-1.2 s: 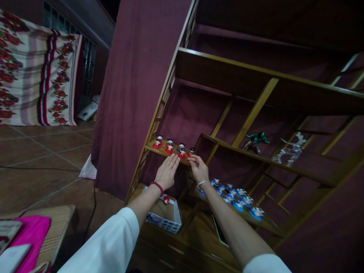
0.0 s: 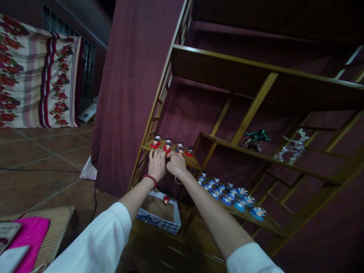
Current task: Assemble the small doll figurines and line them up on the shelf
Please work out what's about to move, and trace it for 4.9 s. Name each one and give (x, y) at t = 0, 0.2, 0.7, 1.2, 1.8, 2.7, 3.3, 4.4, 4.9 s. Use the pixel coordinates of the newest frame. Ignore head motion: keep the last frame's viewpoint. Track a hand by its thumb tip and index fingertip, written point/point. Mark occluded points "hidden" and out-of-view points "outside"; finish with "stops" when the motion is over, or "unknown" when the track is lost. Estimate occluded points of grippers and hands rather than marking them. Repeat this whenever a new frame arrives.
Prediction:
left hand: (166, 161)/(168, 154) (166, 159)/(167, 153) (167, 160)/(167, 154) (165, 164)/(168, 154) (166, 181)/(169, 164) (170, 227)/(172, 219) (166, 222)/(168, 220) (165, 219)/(166, 217) (166, 218)/(168, 216)
right hand: (170, 163)/(167, 158) (167, 160)/(166, 159) (168, 162)/(166, 159) (172, 168)/(167, 161) (182, 187)/(174, 182) (171, 221)/(166, 217) (169, 220)/(164, 216) (164, 214)/(162, 212) (167, 217)/(165, 215)

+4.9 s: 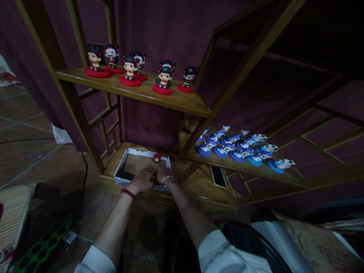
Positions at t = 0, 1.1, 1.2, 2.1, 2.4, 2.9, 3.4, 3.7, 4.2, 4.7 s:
small black-haired doll figurine: (156, 159) (157, 159) (157, 159) (156, 164) (160, 166) (157, 169) (159, 171) (160, 170) stops
left hand: (152, 181)/(157, 177) (146, 167)/(145, 165) (147, 167)/(146, 164) (154, 166)/(153, 161) (159, 169)/(159, 163) (159, 169)/(158, 163) (161, 171)/(159, 165) (159, 172)/(159, 168) (162, 171)/(161, 165) (159, 170)/(158, 168)
right hand: (157, 176)/(154, 173) (157, 161)/(158, 157) (157, 160)/(158, 158) (159, 166)/(158, 163) (163, 170)/(162, 167) (160, 171)/(158, 171) (160, 172)/(160, 166) (161, 171)/(160, 167) (160, 169)/(161, 166) (162, 168)/(161, 166)

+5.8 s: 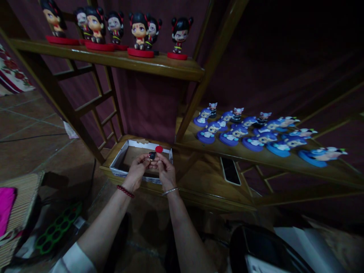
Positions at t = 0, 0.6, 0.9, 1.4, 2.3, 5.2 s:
small black-haired doll figurine: (152, 156) (150, 156) (150, 156) (149, 155) (158, 158) (160, 158)

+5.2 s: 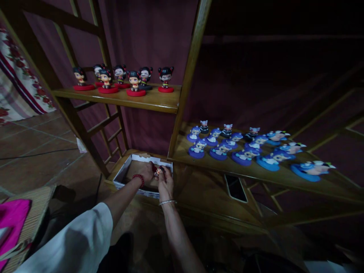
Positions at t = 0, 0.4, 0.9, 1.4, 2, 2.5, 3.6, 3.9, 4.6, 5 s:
small black-haired doll figurine: (158, 172) (154, 187) (143, 215) (124, 264) outside outside hidden hidden hidden hidden
round red figurine base: hidden (150, 175) (143, 191) (125, 227) outside outside hidden hidden hidden hidden
right hand: (160, 171)/(160, 166) (154, 186)/(156, 179) (142, 215)/(146, 201) outside/(132, 238) outside outside unknown

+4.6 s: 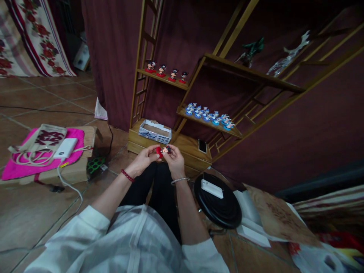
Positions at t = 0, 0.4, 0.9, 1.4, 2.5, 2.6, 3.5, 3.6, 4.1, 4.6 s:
round red figurine base: (159, 152) (158, 152) (157, 148) stops
left hand: (162, 156)/(162, 147) (160, 155)/(161, 146) (160, 152)/(159, 144) stops
right hand: (163, 152)/(167, 146) (162, 152)/(165, 147) (161, 150)/(164, 145) (162, 150)/(164, 145) (160, 150)/(160, 145) (160, 150)/(160, 145) (159, 150)/(159, 145) stops

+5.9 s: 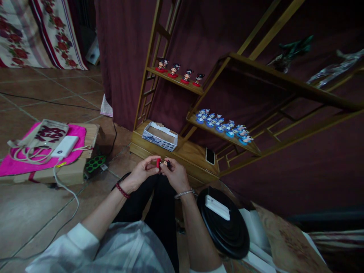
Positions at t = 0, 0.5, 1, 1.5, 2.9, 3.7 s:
left hand: (161, 170)/(161, 159) (161, 170)/(161, 158) (160, 167)/(163, 160) (160, 166)/(163, 162) (157, 164)/(161, 159) (156, 162)/(159, 157)
right hand: (162, 164)/(163, 159) (161, 164)/(163, 158) (162, 165)/(161, 156) (162, 166)/(159, 157) (161, 163)/(159, 153) (160, 161)/(157, 152)

